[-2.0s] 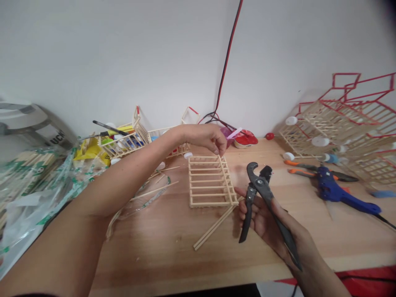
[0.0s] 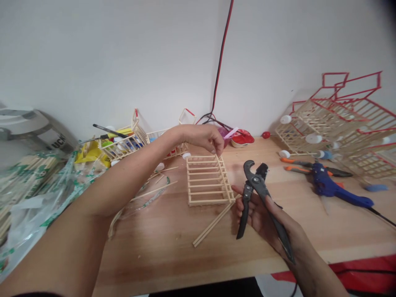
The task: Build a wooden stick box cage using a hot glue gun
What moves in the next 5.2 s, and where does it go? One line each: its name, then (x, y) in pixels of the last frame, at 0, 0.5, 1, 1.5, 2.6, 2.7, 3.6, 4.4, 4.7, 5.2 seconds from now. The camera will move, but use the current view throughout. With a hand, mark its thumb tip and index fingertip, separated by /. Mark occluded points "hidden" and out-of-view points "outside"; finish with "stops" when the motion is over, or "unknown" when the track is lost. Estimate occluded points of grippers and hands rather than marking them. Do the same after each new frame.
black cutting pliers: (259, 191) (255, 169) (277, 199) (252, 208) (250, 207) (249, 207) (151, 242) (149, 233) (145, 234) (140, 235)
wooden stick: (224, 177) (224, 176) (225, 148) (253, 146) (260, 164) (260, 167) (147, 206) (141, 205) (139, 204) (142, 202)
left hand: (213, 153)/(219, 159) (212, 152)/(219, 159) (204, 142)/(212, 144) (210, 163)/(226, 161) (216, 178)/(234, 178) (214, 182)/(229, 183) (119, 245)/(134, 249) (124, 241)/(134, 251) (123, 239)/(134, 247) (125, 234)/(137, 240)
right hand: (263, 195)/(236, 191) (251, 182)/(240, 187) (281, 208)/(241, 190) (252, 225)/(227, 205) (238, 226)/(227, 197) (236, 229)/(226, 201) (147, 273)/(158, 265) (141, 263)/(171, 268) (136, 259)/(168, 264) (131, 256)/(167, 265)

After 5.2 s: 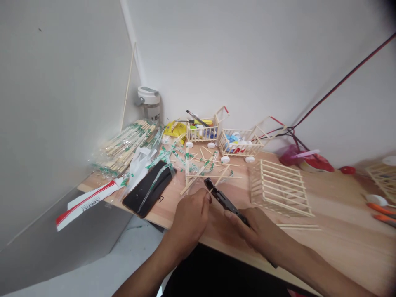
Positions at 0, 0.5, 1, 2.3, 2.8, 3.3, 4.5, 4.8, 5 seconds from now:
black cutting pliers: (223, 200) (222, 200) (221, 200) outside hidden hidden outside stops
wooden stick: (220, 178) (219, 178) (218, 164) hidden (216, 130) (298, 170) (315, 200) stops
left hand: (206, 196)/(210, 205) (205, 196)/(208, 206) (204, 197)/(207, 207) (217, 151)/(212, 146) (212, 142)/(210, 141) (301, 176)/(296, 179) (318, 196)/(307, 195) (320, 196)/(307, 194) (314, 193)/(304, 194)

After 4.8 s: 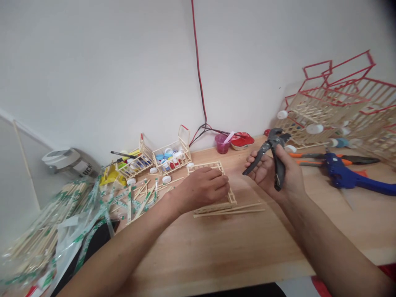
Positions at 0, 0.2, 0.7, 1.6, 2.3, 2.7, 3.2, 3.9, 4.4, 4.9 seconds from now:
black cutting pliers: (272, 146) (273, 146) (273, 146) (274, 147) (289, 147) (285, 147) (284, 148) (272, 152) (272, 152) (261, 153)
wooden stick: (228, 191) (228, 191) (228, 191) (229, 249) (220, 217) (220, 217) (225, 225) (165, 218) (173, 213) (144, 197)
wooden stick: (228, 210) (228, 210) (228, 210) (228, 210) (228, 210) (228, 210) (237, 229) (147, 203) (178, 193) (141, 183)
left hand: (227, 187)/(223, 189) (225, 186)/(223, 188) (225, 186)/(224, 188) (215, 235)/(222, 237) (207, 216)/(219, 206) (217, 217)/(226, 209) (208, 221)/(213, 226) (163, 208)/(165, 208) (174, 216)/(180, 223) (154, 198)/(160, 199)
right hand: (275, 144)/(256, 152) (275, 145)/(257, 151) (274, 145)/(257, 151) (277, 145)/(259, 150) (297, 140)/(275, 147) (293, 141)/(271, 149) (291, 142)/(269, 149) (278, 147)/(259, 156) (279, 147)/(260, 155) (252, 158)/(248, 164)

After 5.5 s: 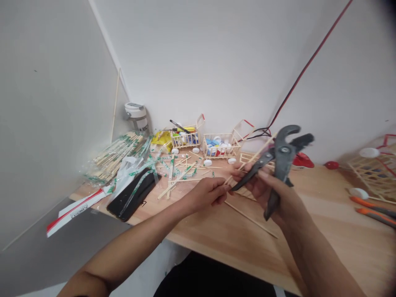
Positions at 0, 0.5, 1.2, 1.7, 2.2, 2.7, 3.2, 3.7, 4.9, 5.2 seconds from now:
black cutting pliers: (278, 161) (311, 161) (259, 174) (266, 173) (250, 178) (235, 183) (235, 184) (229, 189) (215, 202) (214, 200)
wooden stick: (232, 177) (252, 171) (225, 185) (210, 183) (216, 200) (213, 182) (213, 181) (212, 188) (182, 214) (181, 213)
wooden stick: (251, 161) (295, 148) (238, 173) (210, 170) (215, 184) (207, 171) (206, 169) (206, 175) (178, 202) (178, 202)
left hand: (232, 186)/(232, 196) (190, 158)/(197, 149) (226, 193)/(225, 203) (220, 196)/(220, 200) (226, 204)/(224, 204) (226, 186)/(220, 192) (223, 181)/(221, 186) (217, 173)/(218, 182) (198, 203)/(194, 209) (197, 202)/(193, 208)
right hand: (257, 171)/(248, 169) (303, 162)/(297, 155) (247, 195)/(233, 192) (249, 190)/(239, 190) (236, 195)/(232, 197) (221, 199)/(228, 212) (221, 200)/(227, 210) (217, 204)/(223, 214) (213, 214)/(222, 223) (214, 214)/(231, 224)

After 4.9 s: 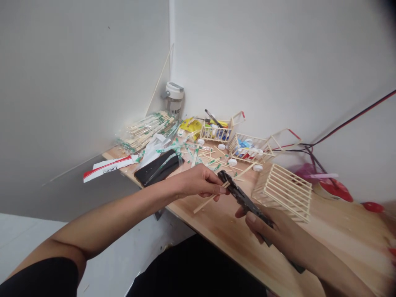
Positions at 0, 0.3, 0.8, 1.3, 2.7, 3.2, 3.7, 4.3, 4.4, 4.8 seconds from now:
black cutting pliers: (243, 200) (242, 198) (235, 194) (230, 194) (239, 189) (346, 185) (395, 196) outside outside (389, 199)
wooden stick: (209, 200) (208, 199) (203, 195) (200, 192) (201, 191) hidden hidden (240, 180) (236, 175) (233, 183)
wooden stick: (223, 187) (221, 187) (216, 185) (212, 184) (203, 191) hidden hidden (242, 181) (238, 176) (235, 183)
wooden stick: (277, 227) (277, 227) (277, 227) (277, 227) (277, 227) (277, 227) (279, 238) (267, 176) (259, 173) (256, 172)
left hand: (234, 195)/(223, 199) (232, 193)/(222, 198) (225, 190)/(215, 195) (218, 188)/(212, 193) (217, 184)/(212, 189) (248, 211)/(243, 213) (248, 210)/(245, 213) (251, 184)/(247, 185) (244, 181)/(240, 183) (240, 188)/(241, 188)
right hand: (243, 210)/(243, 221) (242, 210)/(253, 226) (231, 206)/(247, 222) (224, 201)/(240, 219) (235, 192)/(246, 216) (354, 192)/(313, 201) outside/(335, 197) outside/(345, 200) outside/(339, 199) (395, 207)/(329, 198)

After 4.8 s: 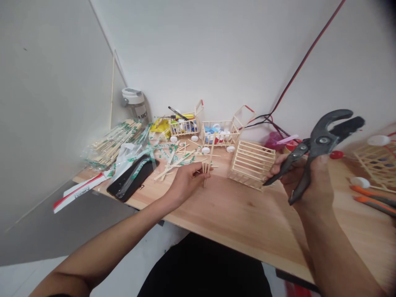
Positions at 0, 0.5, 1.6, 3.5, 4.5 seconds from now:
black cutting pliers: (317, 148) (314, 149) (231, 165) hidden (219, 188)
wooden stick: (203, 172) (202, 173) (212, 208) (186, 192) (184, 199)
wooden stick: (205, 172) (204, 173) (214, 209) (187, 192) (186, 198)
wooden stick: (210, 157) (206, 160) (214, 200) (189, 175) (185, 185)
left hand: (209, 175)/(211, 174) (208, 174)/(207, 177) (225, 206)/(223, 203) (197, 189)/(199, 193) (195, 199)/(199, 200)
right hand: (320, 155)/(279, 162) (317, 157)/(277, 162) (215, 181)/(221, 190) unknown

